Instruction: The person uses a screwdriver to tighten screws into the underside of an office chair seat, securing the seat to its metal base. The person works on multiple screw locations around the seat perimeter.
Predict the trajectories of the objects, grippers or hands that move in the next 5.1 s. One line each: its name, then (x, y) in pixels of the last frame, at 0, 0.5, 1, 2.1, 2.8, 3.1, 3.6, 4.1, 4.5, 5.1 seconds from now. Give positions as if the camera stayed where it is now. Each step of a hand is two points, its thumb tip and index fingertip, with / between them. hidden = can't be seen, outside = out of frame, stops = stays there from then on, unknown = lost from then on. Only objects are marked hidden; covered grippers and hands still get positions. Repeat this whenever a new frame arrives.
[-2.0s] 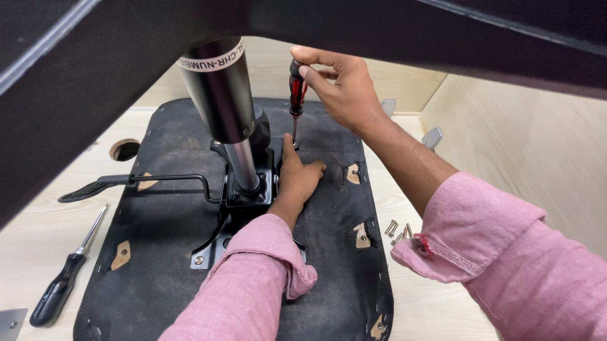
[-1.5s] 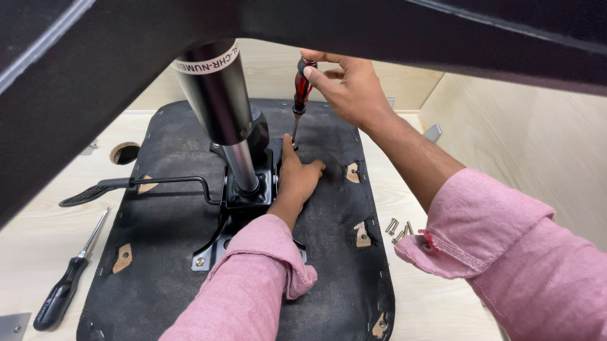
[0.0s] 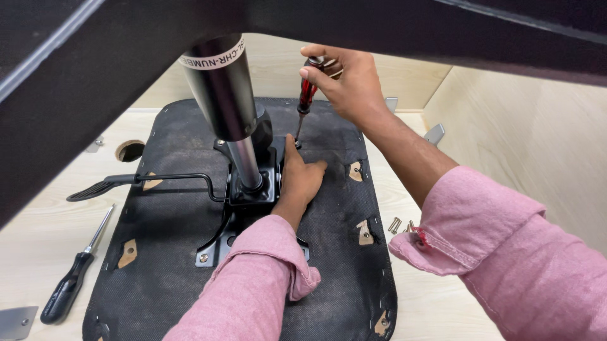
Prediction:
red and black screwdriver: (306, 98) (314, 97) (311, 102) (313, 107) (309, 102) (307, 104) (308, 104) (305, 110) (304, 104) (296, 108)
right hand: (306, 72)/(307, 56) (324, 78)/(324, 51) (314, 86)/(315, 63) (307, 91)/(317, 86) (309, 78)/(314, 63) (302, 85)/(308, 71) (308, 86)/(313, 71) (304, 95)/(309, 80) (305, 82)/(307, 67) (293, 89)/(294, 71)

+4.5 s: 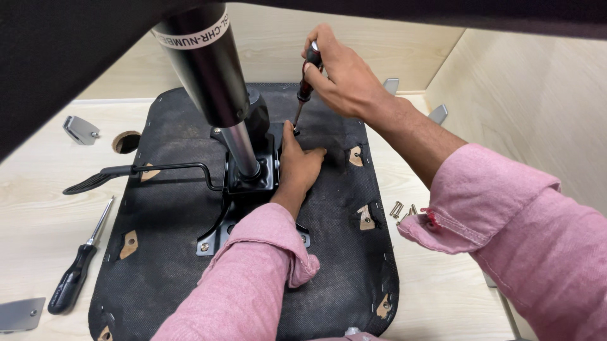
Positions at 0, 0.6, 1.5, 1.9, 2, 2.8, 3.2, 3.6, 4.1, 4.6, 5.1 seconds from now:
red and black screwdriver: (305, 89) (297, 93) (306, 81) (314, 86) (313, 87) (306, 87) (328, 93) (340, 150) (347, 184) (401, 195) (400, 188)
left hand: (321, 151)/(283, 121) (323, 150)/(284, 121) (326, 151)/(289, 121) (324, 152)/(286, 121) (323, 152)/(286, 123) (324, 151)/(287, 120) (325, 152)/(284, 125) (329, 163)/(296, 136) (339, 190)/(316, 158) (342, 217)/(342, 189) (345, 229)/(347, 203)
right hand: (306, 65)/(308, 50) (293, 73)/(294, 54) (308, 58)/(307, 61) (320, 67)/(326, 72) (318, 66)/(323, 68) (305, 68)/(314, 65) (326, 84)/(341, 71) (340, 159)/(341, 139) (350, 212)/(357, 167) (399, 221)/(410, 214) (403, 210)/(412, 210)

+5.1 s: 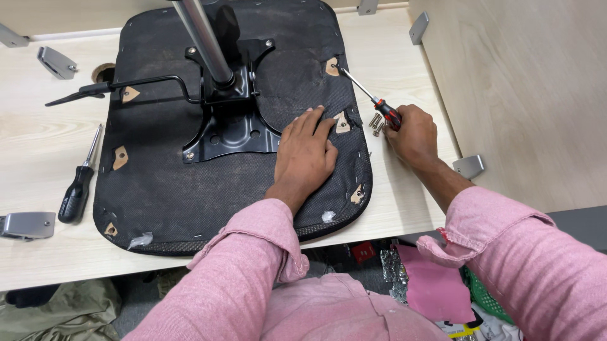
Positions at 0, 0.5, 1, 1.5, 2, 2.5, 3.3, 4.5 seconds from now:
red and black screwdriver: (383, 108) (400, 106) (401, 120) (400, 123) (395, 134) (393, 136) (387, 154) (419, 123)
silver screw: hidden (391, 126) (372, 146) (360, 158) (363, 171) stops
left hand: (327, 142)/(329, 119) (327, 144)/(329, 121) (333, 147)/(341, 137) (351, 166)/(359, 156) (358, 180)/(357, 173) (357, 184)/(354, 176) (361, 184)/(357, 178) (370, 184)/(358, 180)
right hand: (387, 130)/(395, 129) (393, 131)/(399, 128) (374, 146)/(386, 148) (367, 154)/(386, 148) (371, 165)/(385, 159) (368, 168)/(384, 161) (364, 176)/(375, 172) (435, 101)/(467, 63)

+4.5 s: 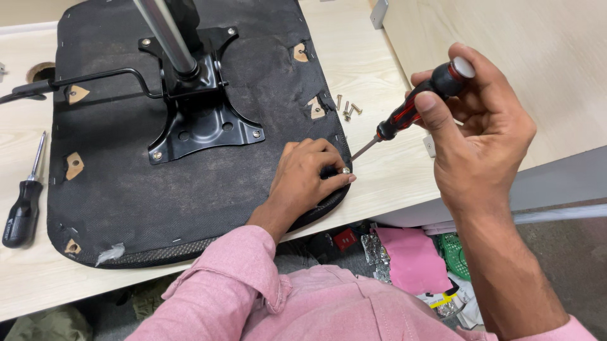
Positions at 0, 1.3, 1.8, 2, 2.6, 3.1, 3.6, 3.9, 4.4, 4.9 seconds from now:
red and black screwdriver: (403, 116) (396, 122) (392, 121) (390, 125) (389, 129) (379, 122) (386, 120) (390, 116) (384, 116) (382, 119)
right hand: (420, 91)/(448, 50) (404, 107)/(434, 57) (399, 105)/(431, 55) (401, 106)/(430, 59) (397, 111)/(426, 63) (388, 115)/(407, 52) (404, 103)/(412, 71) (427, 103)/(421, 65) (411, 97)/(408, 70) (408, 105)/(407, 83)

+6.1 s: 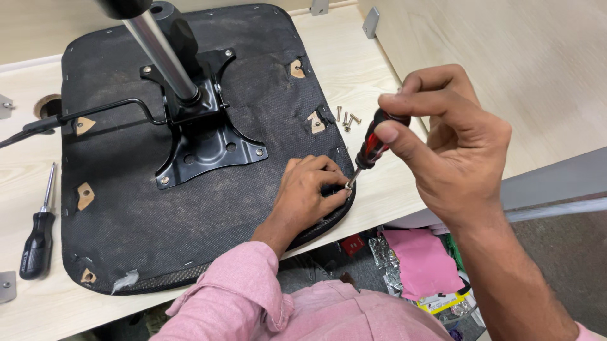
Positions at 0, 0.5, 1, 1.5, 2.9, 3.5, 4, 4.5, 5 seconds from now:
red and black screwdriver: (376, 143) (380, 139) (381, 135) (385, 132) (384, 142) (388, 148) (391, 140) (385, 132) (381, 132)
right hand: (379, 124)/(383, 97) (400, 123)/(396, 104) (417, 118)/(404, 98) (404, 114)/(403, 95) (398, 117)/(404, 95) (400, 130)/(411, 102) (411, 125)/(420, 94) (410, 127)/(410, 98) (406, 115)/(404, 103)

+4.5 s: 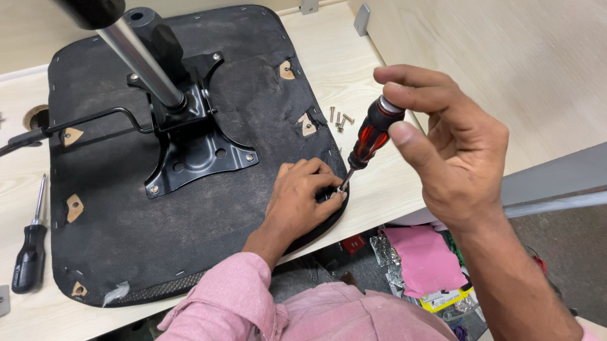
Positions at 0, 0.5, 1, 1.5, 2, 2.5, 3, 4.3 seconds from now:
right hand: (395, 133)/(394, 103) (390, 120)/(388, 108) (393, 122)/(391, 105) (396, 124)/(389, 107) (402, 126)/(395, 107) (400, 122)/(390, 106) (383, 129)/(374, 107) (372, 116)/(381, 96)

